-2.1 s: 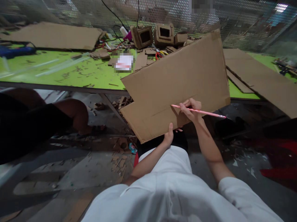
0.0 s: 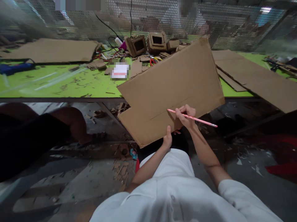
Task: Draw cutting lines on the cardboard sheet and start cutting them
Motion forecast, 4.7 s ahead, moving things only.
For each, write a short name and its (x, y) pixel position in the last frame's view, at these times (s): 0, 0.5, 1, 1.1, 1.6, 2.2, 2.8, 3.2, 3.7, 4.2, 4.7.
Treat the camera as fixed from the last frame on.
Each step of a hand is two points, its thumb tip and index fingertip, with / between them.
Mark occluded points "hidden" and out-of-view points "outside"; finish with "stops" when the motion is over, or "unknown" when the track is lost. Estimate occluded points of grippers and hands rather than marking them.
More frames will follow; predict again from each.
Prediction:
pink pencil: (192, 118) (192, 118) (192, 118) (192, 118) (191, 118) (191, 118) (190, 121) (186, 124) stops
right hand: (176, 109)/(181, 115) (176, 108)/(180, 114) (176, 109)/(180, 114) (176, 109)/(180, 114) (176, 109)/(180, 114) (176, 108)/(180, 114) (176, 110)/(179, 115) (174, 111)/(177, 118) stops

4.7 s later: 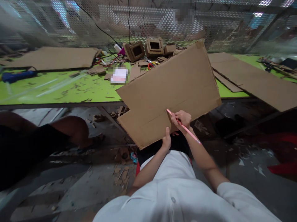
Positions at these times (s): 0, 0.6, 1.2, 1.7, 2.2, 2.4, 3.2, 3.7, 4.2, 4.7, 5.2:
notched cardboard sheet: (169, 94) (169, 94) (169, 94) (168, 94) (169, 95) (169, 94) (168, 100) (170, 103) stops
pink pencil: (184, 126) (184, 126) (184, 126) (185, 126) (184, 126) (185, 125) (210, 134) (205, 121) (216, 131) (206, 133) (205, 134)
left hand: (171, 126)/(173, 127) (170, 126)/(172, 126) (170, 126)/(173, 126) (170, 126)/(172, 126) (170, 126)/(173, 126) (170, 126)/(172, 126) (156, 124)/(157, 123) (156, 127)/(157, 125) unknown
right hand: (171, 114)/(175, 121) (174, 112)/(178, 122) (171, 114)/(175, 121) (174, 113)/(176, 121) (173, 113)/(176, 120) (173, 114)/(175, 120) (201, 121)/(199, 123) (200, 129)/(201, 122) (216, 133)/(208, 132) (212, 126)/(204, 133) (214, 129)/(200, 133)

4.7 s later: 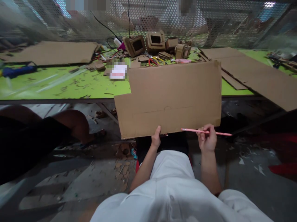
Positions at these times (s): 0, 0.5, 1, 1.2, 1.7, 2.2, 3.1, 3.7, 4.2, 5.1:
pink pencil: (207, 132) (205, 133) (191, 127) (189, 128) (186, 130) (182, 119) (182, 129) (189, 123) (215, 129) (216, 128)
right hand: (213, 125)/(204, 131) (215, 128)/(200, 132) (188, 124)/(184, 121) (186, 124)/(182, 121) (182, 127)/(179, 123) (180, 119)/(179, 115) (177, 125)/(175, 121) (186, 120)/(184, 117) (213, 125)/(213, 123) (216, 131)/(217, 125)

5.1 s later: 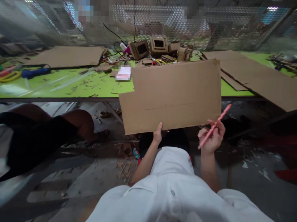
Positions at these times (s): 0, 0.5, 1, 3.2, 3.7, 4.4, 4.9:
notched cardboard sheet: (173, 97) (173, 97) hidden (96, 99) (128, 95) (166, 92) (163, 95)
pink pencil: (214, 126) (214, 129) (204, 131) (166, 68) (168, 66) (254, 81) (201, 129)
clear triangular ruler: hidden hidden hidden hidden hidden (240, 58) (183, 118)
right hand: (215, 129)/(216, 123) (223, 127)/(211, 121) (190, 121)/(190, 122) (164, 70)/(165, 65) (163, 69)/(165, 65) (235, 50)/(239, 46) (192, 119)/(189, 116)

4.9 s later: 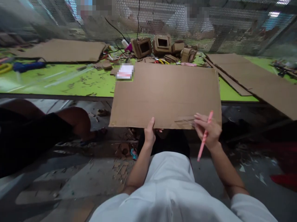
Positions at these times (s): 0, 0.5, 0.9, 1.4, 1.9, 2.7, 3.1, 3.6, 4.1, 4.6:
notched cardboard sheet: (166, 97) (167, 97) (167, 96) (166, 96) (168, 95) (166, 94) (171, 89) (166, 86) (165, 88) (168, 85)
pink pencil: (205, 136) (192, 137) (190, 139) (195, 138) (177, 129) (197, 115) (200, 108) (192, 93) (193, 98) (185, 95)
clear triangular ruler: (187, 123) (177, 122) (176, 125) (175, 128) (170, 127) (176, 118) (179, 105) (178, 99) (175, 107) (174, 98)
right hand: (196, 123)/(193, 121) (185, 129)/(181, 129) (184, 131)/(179, 131) (181, 130)/(182, 129) (172, 123)/(173, 125) (188, 109)/(193, 109) (190, 104)/(193, 103) (187, 90)/(187, 89) (182, 99)/(182, 95) (177, 92)/(176, 89)

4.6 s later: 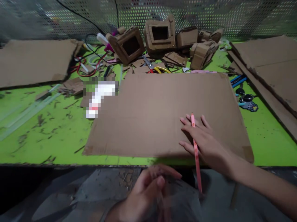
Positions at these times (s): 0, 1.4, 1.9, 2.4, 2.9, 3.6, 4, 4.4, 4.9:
notched cardboard sheet: (168, 115) (161, 106) stops
pink pencil: (196, 154) (199, 166) (220, 155) (225, 144) (211, 139) (222, 112) (227, 106) (223, 89) (207, 90)
clear triangular ruler: (174, 194) (165, 153) (179, 153) (177, 138) (176, 137) (181, 141) (181, 140) (180, 139) (182, 140)
left hand: (162, 172)/(178, 167) (172, 152)/(171, 169) (179, 159)/(182, 164) (182, 181)/(172, 175) (177, 165)/(189, 155) (174, 163)/(184, 152) (176, 163)/(184, 153) (176, 161)/(184, 153) (178, 162)/(186, 152)
right hand: (183, 143)/(180, 133) (164, 151)/(171, 146) (186, 141)/(194, 141) (190, 133)/(190, 130) (186, 132)/(190, 131) (206, 106)/(200, 110) (215, 87)/(200, 98) (180, 97)/(187, 100) (179, 91)/(189, 100)

